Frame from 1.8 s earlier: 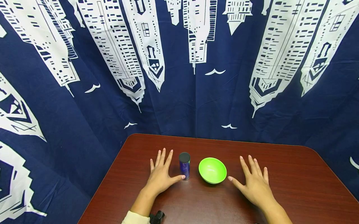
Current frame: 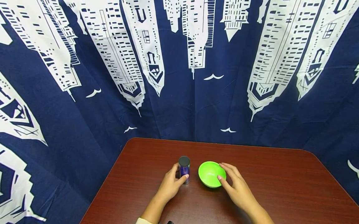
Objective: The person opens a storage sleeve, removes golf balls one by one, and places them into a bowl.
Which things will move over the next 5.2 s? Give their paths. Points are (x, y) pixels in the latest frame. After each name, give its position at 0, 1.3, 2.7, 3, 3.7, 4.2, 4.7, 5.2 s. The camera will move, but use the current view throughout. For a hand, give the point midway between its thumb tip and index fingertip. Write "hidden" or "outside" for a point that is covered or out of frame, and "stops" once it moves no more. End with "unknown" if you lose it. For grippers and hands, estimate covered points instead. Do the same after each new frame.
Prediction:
clear plastic storage sleeve: (185, 172) (194, 175) (198, 180) (198, 180) (198, 180) (198, 180) (198, 179) (196, 176)
black sleeve cap: (184, 161) (204, 168) (211, 180) (211, 180) (211, 179) (211, 178) (212, 177) (215, 174)
blue golf ball: (184, 168) (199, 172) (203, 180) (203, 180) (203, 179) (204, 178) (204, 178) (201, 174)
blue golf ball: (185, 173) (192, 176) (196, 181) (196, 181) (196, 181) (196, 181) (196, 180) (194, 178)
left hand: (189, 168) (201, 174) (205, 180) (205, 181) (204, 180) (205, 180) (205, 179) (203, 176)
right hand: (222, 170) (212, 171) (212, 180) (213, 180) (213, 179) (214, 179) (214, 177) (217, 174)

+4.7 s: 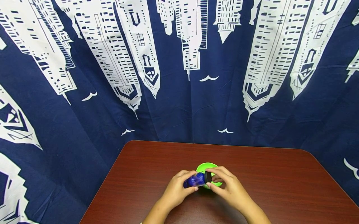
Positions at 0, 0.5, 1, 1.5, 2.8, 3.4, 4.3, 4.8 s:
clear plastic storage sleeve: (195, 180) (192, 178) (189, 174) (185, 171) stops
black sleeve cap: (208, 177) (211, 175) (218, 172) (224, 170) (231, 179) stops
blue golf ball: (200, 179) (198, 175) (194, 169) (190, 166) stops
blue golf ball: (192, 181) (191, 179) (187, 175) (184, 172) stops
left hand: (202, 180) (200, 177) (195, 172) (192, 169) stops
right hand: (210, 178) (214, 175) (220, 172) (227, 170) (233, 180) (234, 181) (232, 172) (230, 167)

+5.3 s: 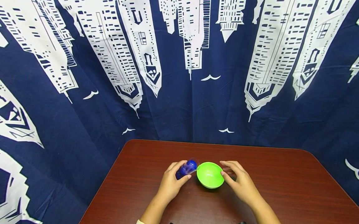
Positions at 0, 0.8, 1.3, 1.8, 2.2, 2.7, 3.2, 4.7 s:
clear plastic storage sleeve: (187, 169) (190, 171) stops
blue golf ball: (191, 166) (197, 171) (199, 174) (199, 175) (199, 175) (205, 178) (205, 178) (207, 175)
blue golf ball: (185, 170) (188, 172) (190, 173) (190, 173) (190, 173) (194, 175) (195, 175) (189, 174)
right hand: (224, 167) (211, 172) (210, 175) (209, 177) (210, 177) (209, 177) (209, 178) (211, 175)

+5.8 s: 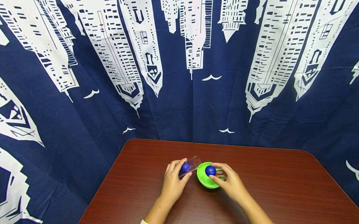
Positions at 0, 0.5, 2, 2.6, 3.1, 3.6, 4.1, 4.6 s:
right hand: (214, 171) (211, 173) (209, 176) (209, 175) (210, 172) (214, 169) (213, 170) (210, 172)

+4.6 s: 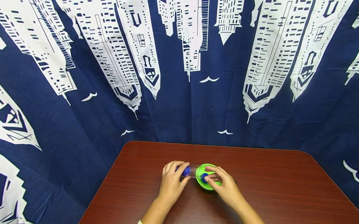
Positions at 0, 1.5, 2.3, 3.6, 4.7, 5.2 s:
blue golf ball: (186, 170) (195, 173) (203, 176) (205, 174) (208, 177) (211, 177)

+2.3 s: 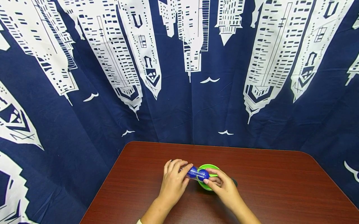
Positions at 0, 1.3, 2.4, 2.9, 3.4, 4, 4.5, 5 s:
blue golf ball: (203, 176) (205, 174) (208, 177) (211, 177) (213, 178) (213, 181) stops
right hand: (209, 175) (211, 174) (212, 177) (213, 177) (215, 179) stops

